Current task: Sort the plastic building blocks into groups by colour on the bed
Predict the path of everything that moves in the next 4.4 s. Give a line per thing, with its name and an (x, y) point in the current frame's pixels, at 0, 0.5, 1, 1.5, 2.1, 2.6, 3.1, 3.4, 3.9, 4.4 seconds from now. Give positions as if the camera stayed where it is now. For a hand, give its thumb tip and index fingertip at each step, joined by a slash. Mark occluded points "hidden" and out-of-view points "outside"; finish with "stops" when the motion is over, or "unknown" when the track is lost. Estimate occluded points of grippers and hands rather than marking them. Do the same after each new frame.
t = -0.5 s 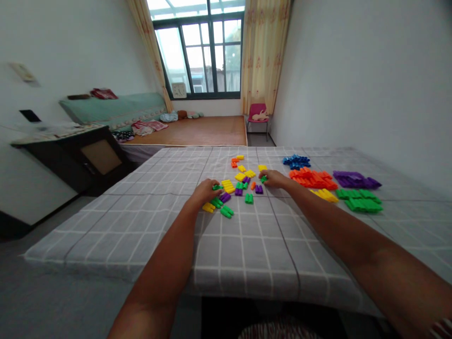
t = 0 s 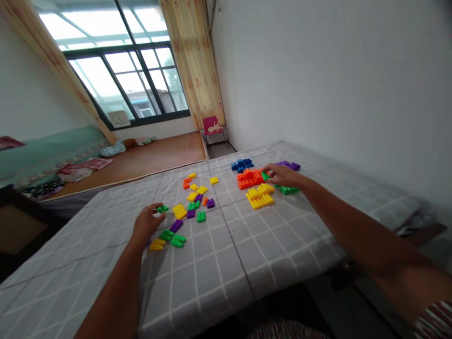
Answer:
green building block: (162, 209) (238, 179) (288, 180) hidden hidden hidden hidden hidden hidden hidden
green building block: (266, 176) (304, 185) (301, 185) hidden hidden hidden hidden hidden hidden hidden
green building block: (194, 205) (194, 205) (194, 205) (194, 205) (194, 205) (194, 205) (204, 204) (210, 215) (211, 217) (222, 214)
purple building block: (191, 214) (191, 214) (191, 214) (191, 214) (191, 214) (190, 214) (190, 214) (195, 213) (204, 211) (213, 210)
left hand: (164, 213)/(164, 206) (234, 185)/(236, 178) (288, 186)/(289, 179) (285, 192)/(285, 184) (194, 208)/(193, 204) (196, 216)/(197, 202) (195, 216)/(196, 203) (207, 223)/(207, 213) (205, 225)/(206, 213) (206, 221)/(206, 212)
right hand: (268, 182)/(262, 175) (308, 189)/(301, 184) (311, 182)/(307, 177) (318, 179)/(313, 175) (237, 196)/(233, 193) (205, 200)/(199, 201) (210, 204)/(202, 202) (216, 210)/(207, 214) (214, 222)/(206, 215) (226, 219)/(220, 213)

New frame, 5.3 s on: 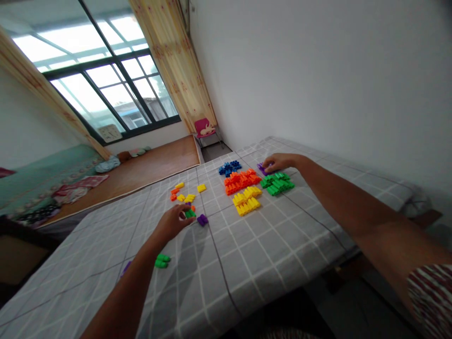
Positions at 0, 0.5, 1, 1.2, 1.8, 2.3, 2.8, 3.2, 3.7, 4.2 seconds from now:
green building block: (190, 214) (278, 178) (292, 170) (292, 174) hidden hidden hidden hidden hidden hidden
green building block: (162, 261) (162, 261) (162, 261) (162, 261) (162, 261) (162, 261) (178, 251) (183, 243) (292, 167) (292, 174)
green building block: (151, 256) (151, 256) (151, 256) (151, 256) (151, 256) (151, 256) (159, 261) (161, 258) (192, 219) (235, 199)
left hand: (195, 218)/(192, 210) (284, 183)/(281, 173) (294, 174)/(291, 168) (294, 178)/(289, 172) (209, 219)/(211, 214) (144, 263)/(155, 251) (160, 253)/(160, 254) (152, 268)/(171, 253) (190, 226)/(194, 215) (235, 206)/(237, 195)
right hand: (267, 173)/(264, 171) (285, 155)/(283, 157) (293, 148)/(291, 151) (293, 148)/(291, 150) (287, 151)/(285, 150) (171, 259)/(173, 249) (186, 242)/(176, 242) (191, 245)/(177, 245) (296, 170)/(289, 166) (297, 178)/(287, 170)

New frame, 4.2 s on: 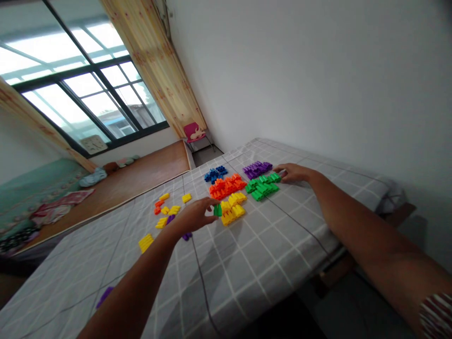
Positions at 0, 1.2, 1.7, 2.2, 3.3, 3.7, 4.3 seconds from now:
green building block: (218, 210) (262, 191) hidden hidden hidden hidden hidden
purple building block: (171, 218) (171, 218) (171, 218) (171, 218) (175, 232) (168, 234) (178, 232)
left hand: (217, 218)/(220, 206) (267, 196)/(264, 188) (162, 249)/(165, 241) (124, 269)/(133, 258) (160, 250)/(163, 238) (168, 241)/(171, 233) (176, 238)/(180, 225)
right hand: (282, 181)/(271, 174) (284, 165)/(281, 163) (286, 181)/(290, 182) (281, 168)/(282, 170) (178, 231)/(175, 228) (188, 218)/(181, 219) (274, 182)/(276, 181)

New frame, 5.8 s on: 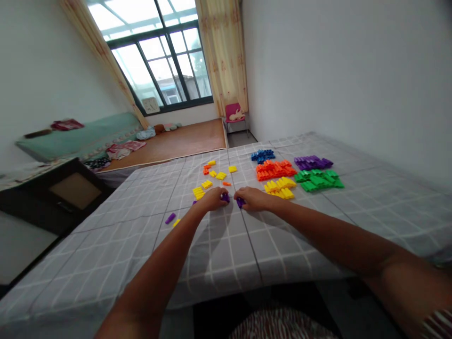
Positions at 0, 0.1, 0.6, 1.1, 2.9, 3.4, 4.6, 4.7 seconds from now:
purple building block: (240, 202) (246, 194) (323, 157) hidden hidden hidden hidden hidden
purple building block: (225, 198) (226, 194) (283, 159) (301, 157) hidden hidden hidden hidden
left hand: (225, 204)/(228, 195) (225, 200)/(230, 191) (279, 166)/(281, 159) (299, 163)/(298, 157) unknown
right hand: (244, 206)/(235, 200) (253, 197)/(241, 192) (329, 159)/(315, 151) (322, 154)/(314, 144) (299, 167)/(288, 161) (299, 170)/(293, 165) (306, 144)/(296, 145) (280, 152)/(273, 153)

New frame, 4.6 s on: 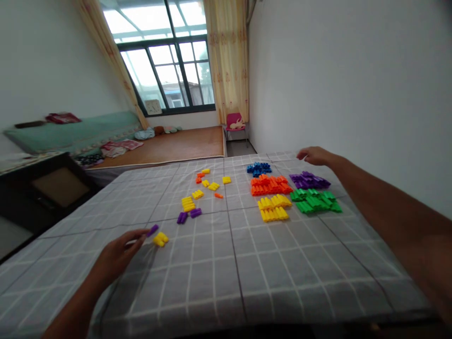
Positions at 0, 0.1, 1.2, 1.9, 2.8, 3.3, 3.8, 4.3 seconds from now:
purple building block: (196, 213) (196, 213) (209, 216) (213, 218) (232, 216) (324, 163) (313, 173) (316, 172)
purple building block: (182, 218) (182, 218) (191, 223) (200, 221) (214, 215) (255, 187) (297, 169) (293, 169)
left hand: (148, 238)/(150, 233) (153, 242)/(153, 233) (187, 224)/(201, 221) (196, 226)/(206, 217) (210, 221)/(217, 213) (251, 193)/(256, 185) (295, 174)/(297, 168) (291, 174)/(293, 166)
right hand: (304, 161)/(295, 160) (278, 167)/(271, 168) (220, 212)/(206, 214) (221, 222)/(209, 216) (233, 218)/(225, 211) (321, 170)/(313, 163) (315, 178)/(308, 171) (315, 177)/(309, 169)

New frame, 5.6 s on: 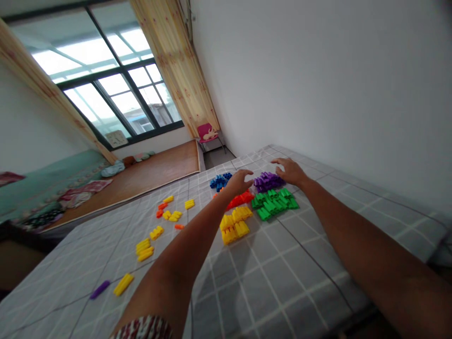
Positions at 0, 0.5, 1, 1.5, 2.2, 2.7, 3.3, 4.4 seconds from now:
narrow purple building block: (100, 289) (100, 289) (104, 293) (155, 263) (261, 178) hidden hidden hidden
left hand: (252, 184)/(253, 176) (109, 285)/(114, 274) (102, 301)/(117, 286) (148, 269)/(156, 255) (151, 279)/(160, 267) (119, 295)/(129, 281) (151, 258)/(151, 245) (150, 258)/(163, 242)
right hand: (277, 169)/(270, 163) (248, 178)/(243, 173) (148, 285)/(142, 286) (162, 261)/(162, 256) (260, 179)/(262, 175) (240, 178)/(245, 178) (171, 238)/(175, 234) (237, 205)/(239, 205)

